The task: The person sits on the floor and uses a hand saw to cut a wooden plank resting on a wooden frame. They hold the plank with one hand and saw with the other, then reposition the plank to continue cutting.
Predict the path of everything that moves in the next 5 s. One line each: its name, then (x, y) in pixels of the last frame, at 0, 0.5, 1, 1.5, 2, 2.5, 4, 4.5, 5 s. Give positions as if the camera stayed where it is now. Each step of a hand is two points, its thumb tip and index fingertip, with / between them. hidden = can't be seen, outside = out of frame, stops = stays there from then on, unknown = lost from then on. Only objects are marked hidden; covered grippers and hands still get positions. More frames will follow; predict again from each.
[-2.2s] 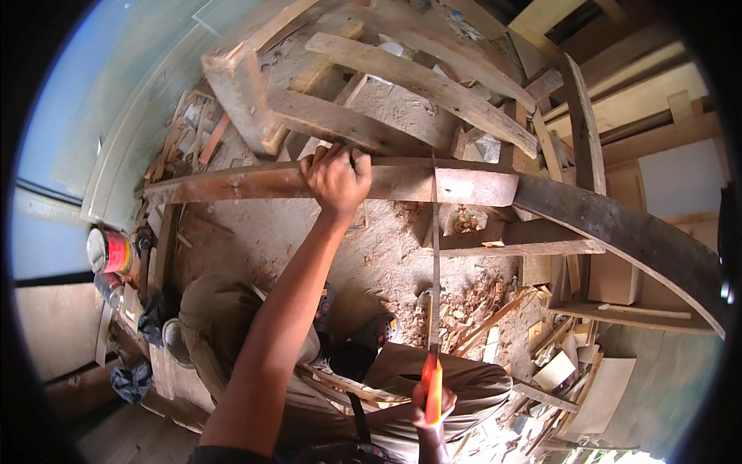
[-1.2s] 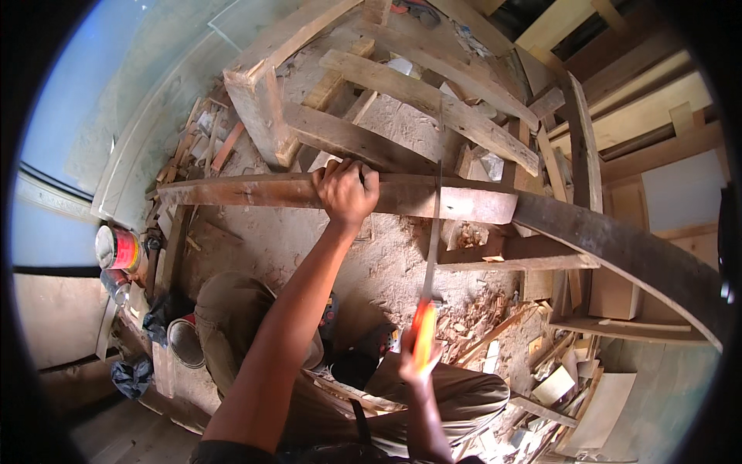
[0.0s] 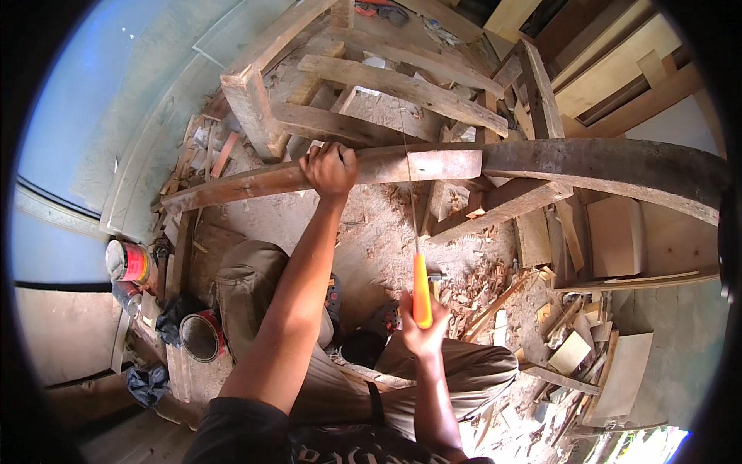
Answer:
hand saw with orange handle: (415, 226) (419, 193) (423, 169) (424, 169) (403, 154) (429, 289) (525, 325) (498, 297) (489, 308)
long brown wooden plank: (325, 174) (330, 172) (330, 171) (330, 177) (333, 175) (320, 223) (448, 203) (443, 254) (437, 261)
left hand: (345, 145)/(340, 148) (355, 149)/(350, 153) (358, 150)/(353, 156) (355, 155)/(352, 158) (359, 144)/(347, 157) (354, 204)/(331, 207) (449, 179)/(444, 169) (463, 241)/(438, 241) (459, 247)/(433, 252)
right hand: (403, 301)/(405, 298) (400, 264)/(406, 278) (407, 243)/(409, 259) (405, 246)/(409, 254) (397, 232)/(397, 229) (407, 371)/(415, 365) (505, 347)/(499, 348) (460, 321)/(474, 323) (452, 339)/(468, 330)

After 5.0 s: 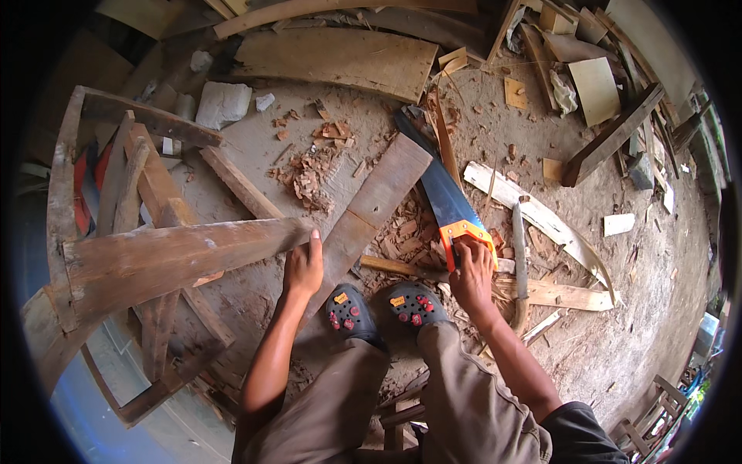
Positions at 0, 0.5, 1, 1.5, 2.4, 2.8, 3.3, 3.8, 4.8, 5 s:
hand saw with orange handle: (446, 195) (442, 193) (442, 193) (442, 193) (442, 193) (442, 193) (442, 193) (442, 193) (447, 201) (469, 211)
long brown wooden plank: (325, 264) (325, 314) (311, 313) (319, 301) (323, 288) (326, 289) (312, 284) (333, 269) (333, 274) (325, 273)
hammer with wooden handle: (394, 267) (394, 267) (403, 270) (502, 206) stops
wide worn plywood board: (336, 60) (336, 60) (336, 60) (336, 60) (333, 58) (335, 60) (331, 117) (329, 152) stops
left hand: (314, 231)/(317, 256) (316, 292)/(314, 308) (298, 290)/(299, 303) (305, 279)/(307, 293) (319, 266)/(315, 284) (320, 269)/(315, 285) (301, 265)/(299, 283) (330, 246)/(324, 255) (342, 290)/(314, 267) (333, 294)/(304, 269)
right hand: (457, 268)/(459, 243) (417, 279)/(420, 265) (412, 284)/(426, 266) (492, 234)/(507, 211) (408, 88)/(433, 95) (410, 96)/(425, 108) (381, 218)/(387, 222) (380, 299)/(384, 301) (457, 278)/(461, 257) (482, 264)/(487, 264)

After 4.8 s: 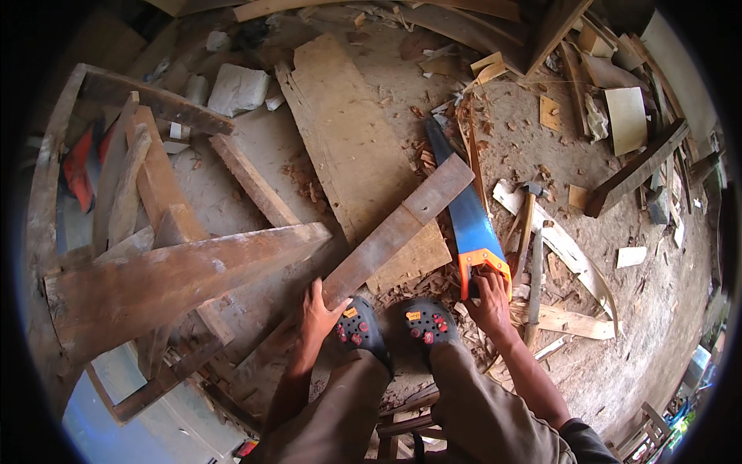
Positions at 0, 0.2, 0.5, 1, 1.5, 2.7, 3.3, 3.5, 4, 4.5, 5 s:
hand saw with orange handle: (470, 218) (491, 232) (527, 236) (432, 267) (425, 263) (389, 217) (390, 210) (380, 224) (457, 219) (443, 265) (451, 279)
long brown wooden plank: (342, 282) (333, 280) (319, 276) (323, 267) (334, 264) (344, 258) (343, 255) (341, 257) (349, 277) (352, 270) (357, 275)
left hand: (351, 300)/(322, 274) (340, 303)/(312, 274) (322, 299)/(297, 268) (336, 282)/(312, 253) (369, 209)/(362, 211) (361, 212)/(349, 208) (357, 207)/(349, 208) (362, 208)/(353, 207) (404, 244)/(374, 221) (398, 244)/(368, 215) (404, 248)/(381, 221)
right hand: (469, 297)/(476, 278) (497, 288)/(502, 287) (535, 304)/(526, 309) (456, 318)/(465, 318) (457, 327)/(465, 326) (438, 279)/(443, 277) (433, 255)/(436, 254) (421, 289)/(423, 277) (472, 295)/(483, 302) (455, 340)/(460, 308) (472, 335)/(478, 330)

